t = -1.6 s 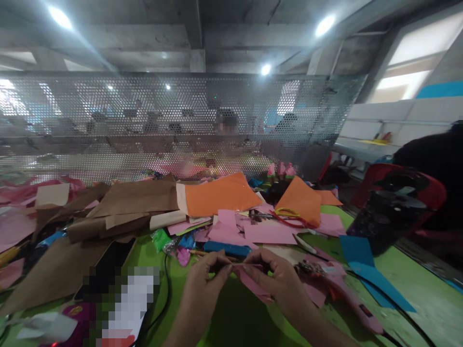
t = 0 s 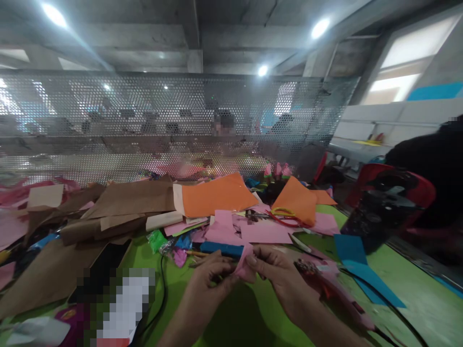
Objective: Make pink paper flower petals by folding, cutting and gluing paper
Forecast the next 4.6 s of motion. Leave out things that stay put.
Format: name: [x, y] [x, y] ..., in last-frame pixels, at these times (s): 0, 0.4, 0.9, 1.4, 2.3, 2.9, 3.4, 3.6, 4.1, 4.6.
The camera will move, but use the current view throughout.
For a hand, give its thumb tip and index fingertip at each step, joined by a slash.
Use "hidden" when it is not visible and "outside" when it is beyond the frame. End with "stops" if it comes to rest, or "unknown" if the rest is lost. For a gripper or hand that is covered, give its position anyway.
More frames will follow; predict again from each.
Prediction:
folded pink paper petals: [245, 265] [247, 269] [247, 269] [242, 259] [238, 258] [237, 258] [239, 260] [240, 260] [244, 265] [245, 268]
left hand: [239, 274]/[243, 275] [238, 274]/[244, 278] [237, 275]/[241, 283] [231, 268]/[236, 269] [230, 266]/[234, 266] [229, 265]/[234, 266] [231, 269]/[236, 267] [232, 269]/[236, 269] [236, 272]/[241, 271] [234, 273]/[240, 273]

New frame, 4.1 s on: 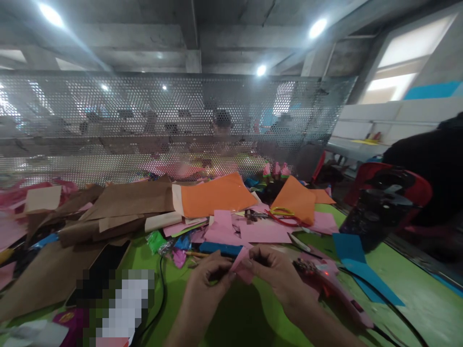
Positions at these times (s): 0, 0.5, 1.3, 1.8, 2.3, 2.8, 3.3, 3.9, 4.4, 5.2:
folded pink paper petals: [243, 265] [244, 268] [239, 262] [235, 259] [236, 257] [236, 259] [239, 264] [242, 265] [241, 262] [236, 260]
left hand: [235, 272]/[240, 271] [233, 273]/[239, 273] [227, 266]/[231, 267] [226, 263]/[229, 266] [228, 263]/[230, 265] [228, 264]/[231, 266] [230, 265]/[235, 267] [230, 268]/[237, 270] [230, 267]/[235, 267] [228, 265]/[232, 265]
right hand: [242, 258]/[246, 267] [241, 258]/[242, 269] [246, 251]/[246, 260] [243, 259]/[247, 265] [245, 255]/[246, 261] [243, 254]/[245, 258] [242, 255]/[248, 264] [242, 258]/[243, 264] [243, 254]/[241, 256] [240, 258]/[244, 267]

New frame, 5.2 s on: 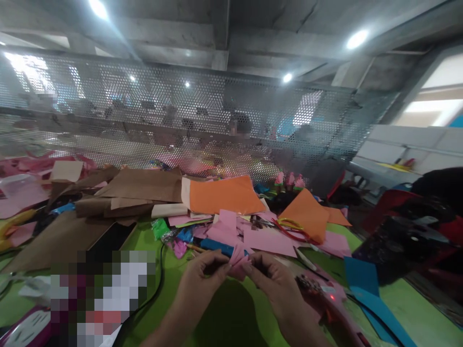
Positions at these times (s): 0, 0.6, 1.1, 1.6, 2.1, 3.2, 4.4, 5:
folded pink paper petals: [238, 262] [237, 260] [240, 264] [238, 260] [239, 263] [234, 281] [238, 290] [240, 286]
left hand: [229, 265]/[233, 266] [226, 263]/[229, 262] [236, 271]/[238, 272] [226, 255]/[226, 246] [231, 263]/[235, 260] [231, 261]/[233, 264] [232, 269]/[231, 268] [231, 265]/[230, 267]
right hand: [243, 261]/[245, 271] [242, 263]/[245, 269] [244, 262]/[248, 261] [242, 265]/[241, 263] [243, 262]/[241, 264] [237, 269]/[240, 275] [238, 270]/[240, 276] [241, 268]/[244, 274]

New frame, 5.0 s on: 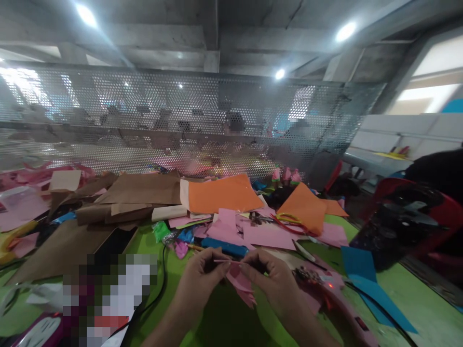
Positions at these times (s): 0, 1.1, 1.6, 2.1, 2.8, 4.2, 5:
folded pink paper petals: [240, 280] [241, 272] [241, 278] [239, 280] [231, 263] [241, 263] [243, 266]
left hand: [231, 261]/[230, 263] [220, 245]/[224, 254] [229, 259]/[227, 258] [231, 263]/[229, 263] [226, 254]/[227, 247] [236, 269]/[245, 274] [235, 274]/[241, 279]
right hand: [241, 263]/[244, 269] [243, 257]/[245, 261] [241, 260]/[242, 264] [238, 264]/[239, 264] [236, 273]/[232, 258] [242, 258]/[243, 265] [242, 257]/[243, 268]

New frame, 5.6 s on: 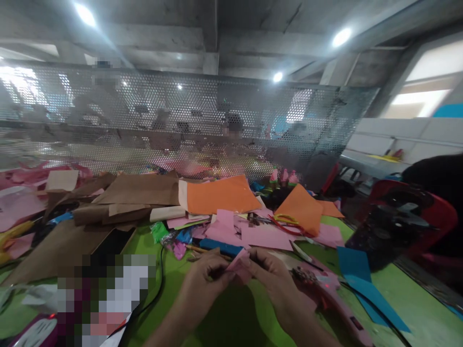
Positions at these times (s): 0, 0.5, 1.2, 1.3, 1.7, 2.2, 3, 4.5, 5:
folded pink paper petals: [240, 266] [232, 261] [240, 260] [240, 258] [238, 251] [228, 284] hidden [228, 292] [228, 292]
beige tissue roll: [167, 213] [167, 213] [167, 213] [167, 213] [167, 213] [167, 213] [167, 213] [168, 193] [211, 266]
left hand: [234, 272]/[241, 278] [223, 252]/[224, 252] [240, 271]/[235, 265] [240, 272]/[234, 267] [223, 257]/[221, 239] [202, 266]/[210, 253] [215, 277]/[224, 269] [205, 247]/[210, 233] unknown
right hand: [241, 256]/[240, 264] [234, 267]/[234, 267] [238, 260]/[238, 261] [238, 261]/[238, 262] [243, 253]/[244, 254] [235, 288]/[233, 287] [244, 256]/[240, 251] [174, 206]/[178, 198] [240, 249]/[211, 239]

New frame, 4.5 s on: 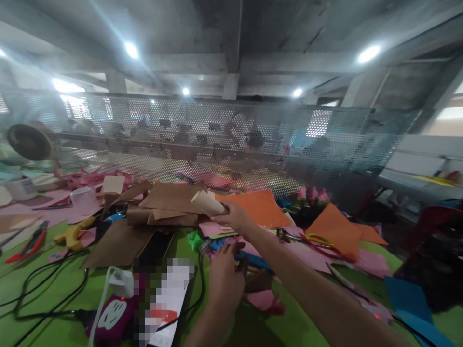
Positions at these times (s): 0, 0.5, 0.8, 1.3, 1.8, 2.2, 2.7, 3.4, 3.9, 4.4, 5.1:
beige tissue roll: [208, 204] [259, 277] [266, 273] [255, 270] [246, 269] [243, 261] [255, 263] [211, 218] [200, 227] stops
beige tissue sheet: hidden hidden hidden [288, 272] [296, 273] [278, 274] [263, 275] [302, 285] [304, 276] [334, 264] [331, 249]
right hand: [212, 216]/[214, 210] [280, 265]/[253, 251] [278, 264]/[262, 256] [311, 259]/[314, 257] [335, 240]/[327, 238] [285, 271]/[276, 245] [279, 277]/[275, 277] [306, 263]/[291, 255] [311, 248]/[297, 245] [331, 250]/[319, 258] [327, 245]/[323, 256]

